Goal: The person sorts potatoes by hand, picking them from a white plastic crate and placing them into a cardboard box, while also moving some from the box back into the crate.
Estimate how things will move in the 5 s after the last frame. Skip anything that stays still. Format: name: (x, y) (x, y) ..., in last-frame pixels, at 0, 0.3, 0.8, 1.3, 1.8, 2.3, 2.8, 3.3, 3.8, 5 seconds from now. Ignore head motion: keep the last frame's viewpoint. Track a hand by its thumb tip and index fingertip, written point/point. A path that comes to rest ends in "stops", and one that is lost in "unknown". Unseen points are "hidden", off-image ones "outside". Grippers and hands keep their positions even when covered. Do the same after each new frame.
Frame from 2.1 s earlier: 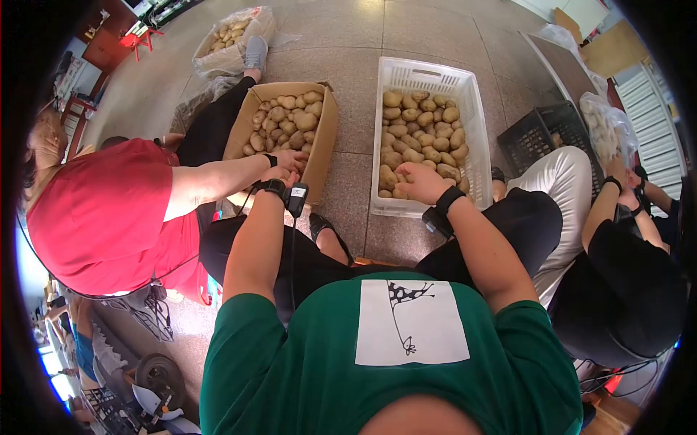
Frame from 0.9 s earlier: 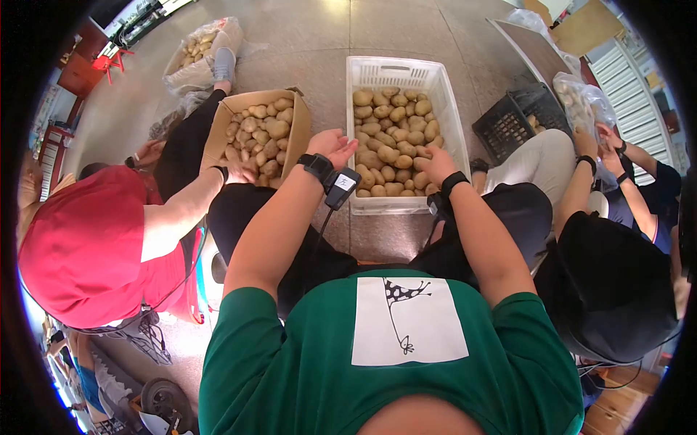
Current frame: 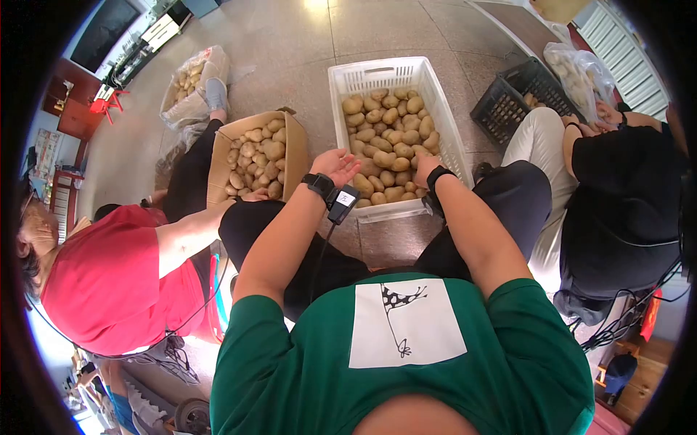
left hand: (344, 151)/(346, 154) (344, 155)/(350, 158) (326, 155)/(328, 158) (267, 181)/(277, 181) (262, 201)/(263, 198) (279, 176)/(287, 174) (326, 143)/(337, 146) (346, 151)/(352, 154) (348, 154)/(357, 158) (268, 189)/(270, 193)
right hand: (419, 179)/(420, 159) (402, 166)/(403, 156) (382, 167)/(379, 159) (376, 180)/(374, 173) (384, 185)/(384, 178) (390, 186)/(390, 179) (413, 152)/(414, 141) (414, 173)/(415, 158) (394, 165)/(400, 159) (379, 181)/(386, 181)

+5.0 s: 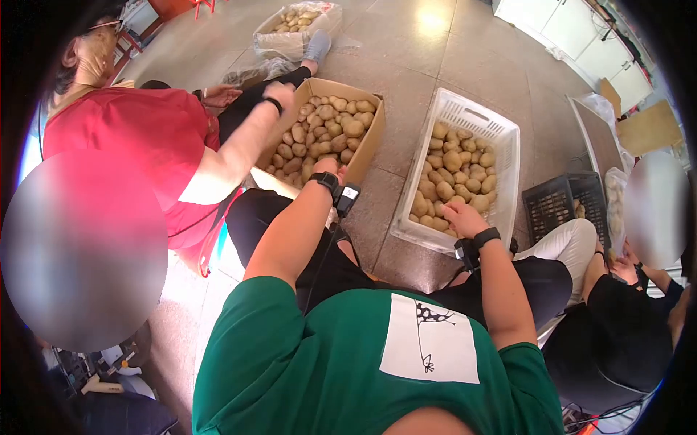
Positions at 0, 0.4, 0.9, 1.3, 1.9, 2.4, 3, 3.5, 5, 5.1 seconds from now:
oval brown potato: hidden hidden hidden hidden hidden (454, 207) (445, 189) (401, 177) (333, 161) (335, 160)
left hand: (335, 159)/(332, 163) (331, 173)/(322, 175) (344, 160)/(344, 165) (378, 156)/(377, 159) (406, 158)/(408, 161) (411, 158)/(412, 161) (401, 159)/(403, 163) (405, 158)/(408, 167) (334, 161)/(334, 162) (339, 162)/(343, 165)
right hand: (443, 209)/(444, 212) (440, 212)/(442, 213) (441, 215)/(445, 217) (441, 220)/(446, 218) (445, 210)/(449, 205) (456, 217)/(463, 205) (439, 195)/(445, 187) (425, 177)/(423, 166) (424, 201)/(422, 198) (424, 202)/(422, 198)

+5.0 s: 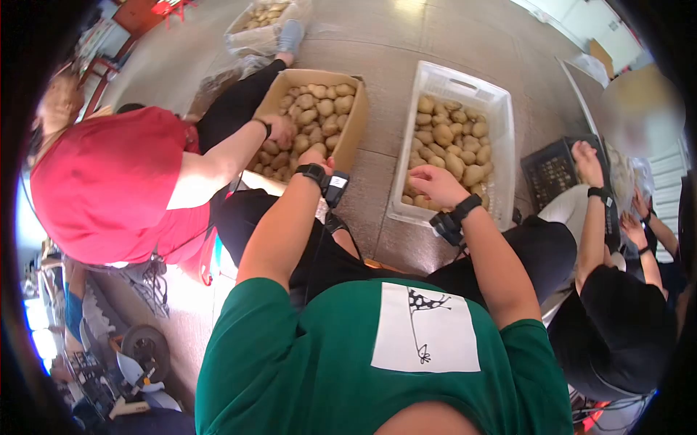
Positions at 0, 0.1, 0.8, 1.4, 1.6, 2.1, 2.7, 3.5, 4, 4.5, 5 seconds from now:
small tan potato: hidden hidden hidden hidden hidden hidden (445, 161) (401, 146) (343, 140) hidden hidden
left hand: (317, 151)/(318, 152) (324, 151)/(329, 153) (406, 111)/(409, 116) (425, 121)/(428, 124) (423, 129)/(425, 133) (423, 126)/(424, 130) (411, 123)/(412, 127) (406, 126)/(411, 136) (343, 127)/(345, 132) (338, 137)/(327, 141) (359, 125)/(359, 129)
right hand: (413, 182)/(411, 178) (414, 182)/(412, 179) (466, 174)/(466, 168) (484, 165)/(485, 156) (466, 170)/(470, 156) (446, 173)/(454, 152) (447, 174)/(443, 163) (422, 145)/(418, 131) (427, 159)/(425, 151) (428, 167)/(428, 161) (430, 180)/(428, 171)

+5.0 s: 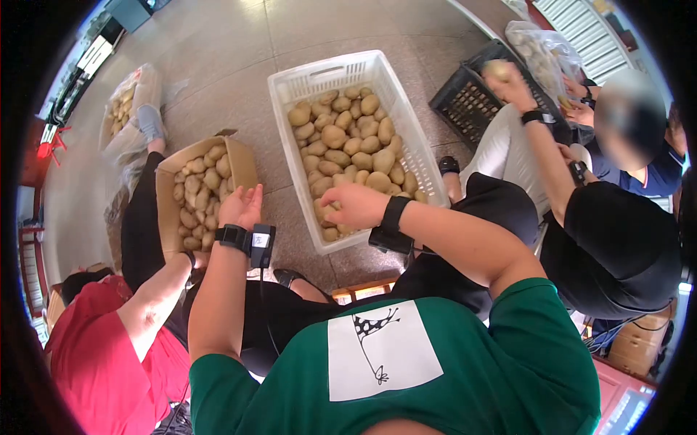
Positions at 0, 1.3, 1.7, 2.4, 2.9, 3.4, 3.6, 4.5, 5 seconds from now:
round brown potato: hidden (367, 179) (365, 179) (314, 190) (263, 190) hidden hidden hidden hidden
left hand: (242, 188)/(247, 189) (299, 165)/(304, 166) (297, 167)/(303, 168) (306, 168)/(322, 173) (258, 172)/(260, 176) (223, 204)/(226, 205) (221, 209)/(222, 209) (258, 183)/(262, 182) (271, 176)/(276, 178)
right hand: (332, 216)/(328, 204) (377, 194)/(373, 180) (371, 194)/(370, 184) (325, 199)/(319, 179) (329, 206)/(323, 192) (327, 213)/(323, 199) (326, 217)/(322, 203) (350, 201)/(347, 184) (369, 197)/(360, 175)

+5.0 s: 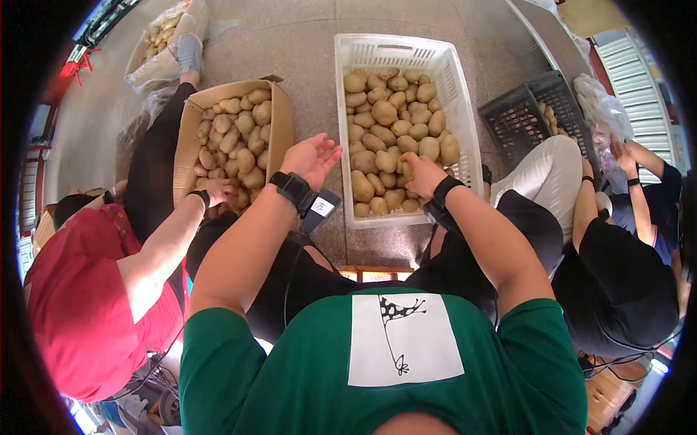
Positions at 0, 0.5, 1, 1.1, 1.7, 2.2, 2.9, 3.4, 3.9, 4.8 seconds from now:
oblong yellow-brown potato: (408, 170) (387, 160) (357, 165) (355, 165) (260, 143) hidden hidden hidden hidden hidden
left hand: (322, 136)/(325, 139) (333, 139)/(336, 143) (355, 140)/(367, 145) (356, 142)/(365, 145) (258, 139)/(256, 137) (239, 147)/(238, 144) (300, 134)/(304, 137) (315, 137)/(318, 139) (318, 138)/(323, 141) (329, 141)/(334, 143)
right hand: (411, 184)/(406, 159) (377, 165)/(386, 152) (375, 148)/(369, 151) (375, 149)/(368, 152) (373, 171)/(370, 167) (377, 181)/(374, 176) (390, 187)/(392, 171) (435, 163)/(444, 137) (444, 158)/(448, 138) (441, 169)/(444, 162)

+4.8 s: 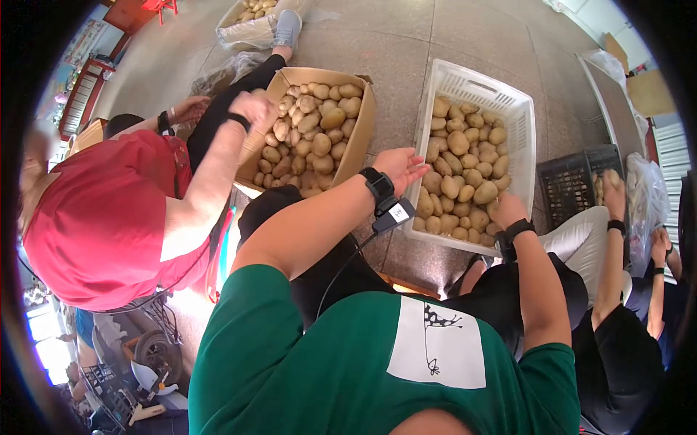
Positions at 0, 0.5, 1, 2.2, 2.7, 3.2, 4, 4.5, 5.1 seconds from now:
oblong tan potato: (494, 207) (467, 196) (422, 179) (326, 150) (320, 144) (320, 144) hidden hidden hidden
large pale potato: hidden hidden hidden hidden hidden hidden (465, 211) (435, 180) (366, 162)
left hand: (412, 151)/(414, 154) (420, 158)/(421, 162) (433, 159)/(437, 169) (326, 146)/(321, 142) (355, 140)/(353, 135) (388, 143)/(392, 145) (400, 151)/(403, 155) (421, 159)/(426, 165) (375, 145)/(367, 140)
right hand: (497, 208)/(500, 203) (468, 203)/(466, 191) (440, 203)/(435, 178) (443, 219)/(442, 203) (455, 215)/(457, 198) (477, 206)/(488, 180) (461, 216)/(473, 205) (445, 191)/(439, 174) (440, 206)/(436, 196)

